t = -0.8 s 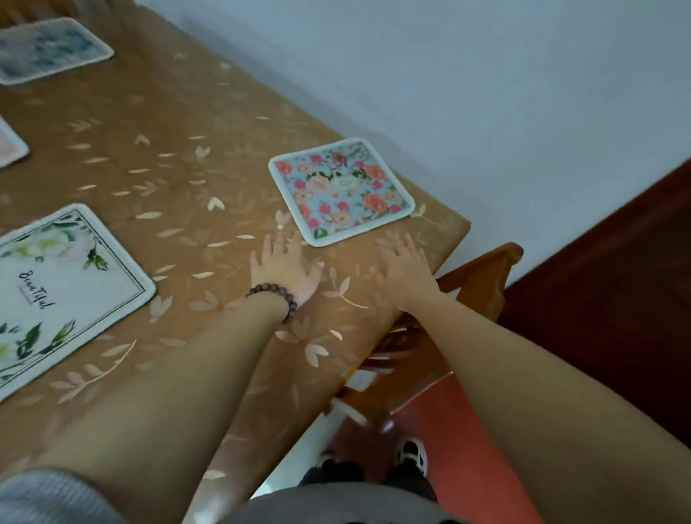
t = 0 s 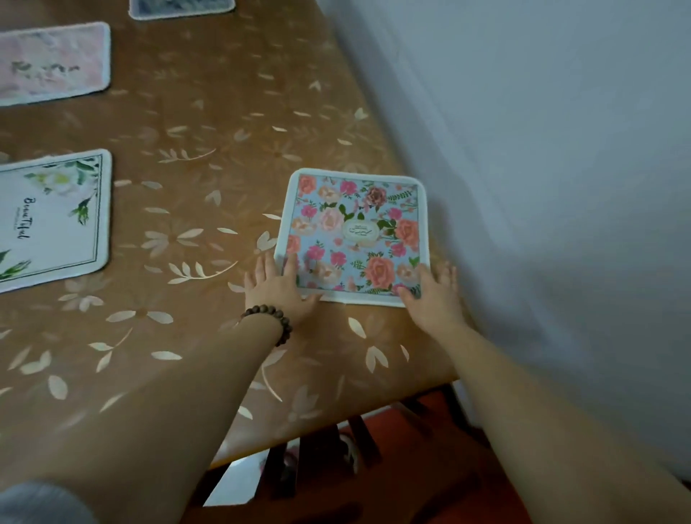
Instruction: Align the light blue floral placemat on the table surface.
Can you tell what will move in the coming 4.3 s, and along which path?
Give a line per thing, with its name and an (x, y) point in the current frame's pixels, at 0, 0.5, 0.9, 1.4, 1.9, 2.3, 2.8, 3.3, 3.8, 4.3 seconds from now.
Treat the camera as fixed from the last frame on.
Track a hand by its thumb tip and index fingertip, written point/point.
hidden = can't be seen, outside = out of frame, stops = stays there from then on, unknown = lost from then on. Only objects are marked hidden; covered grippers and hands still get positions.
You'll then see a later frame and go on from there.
light blue floral placemat: (354, 234) (354, 232) (345, 241) (276, 284) (272, 338) (274, 342) (280, 318) (284, 306) (279, 301) (268, 318)
left hand: (320, 288)/(292, 246) (311, 276)/(291, 251) (274, 285)/(267, 263) (213, 344)/(201, 323) (220, 399)/(196, 370) (245, 431)/(214, 359) (203, 370)/(196, 330) (239, 361)/(194, 339) (253, 347)/(205, 322) (227, 323)/(193, 290)
right hand: (401, 286)/(419, 263) (391, 282)/(409, 258) (390, 289)/(402, 262) (337, 320)/(343, 286) (341, 379)/(347, 334) (336, 366)/(354, 313) (323, 371)/(342, 330) (345, 307)/(354, 270) (353, 280)/(358, 255) (354, 343)/(355, 321)

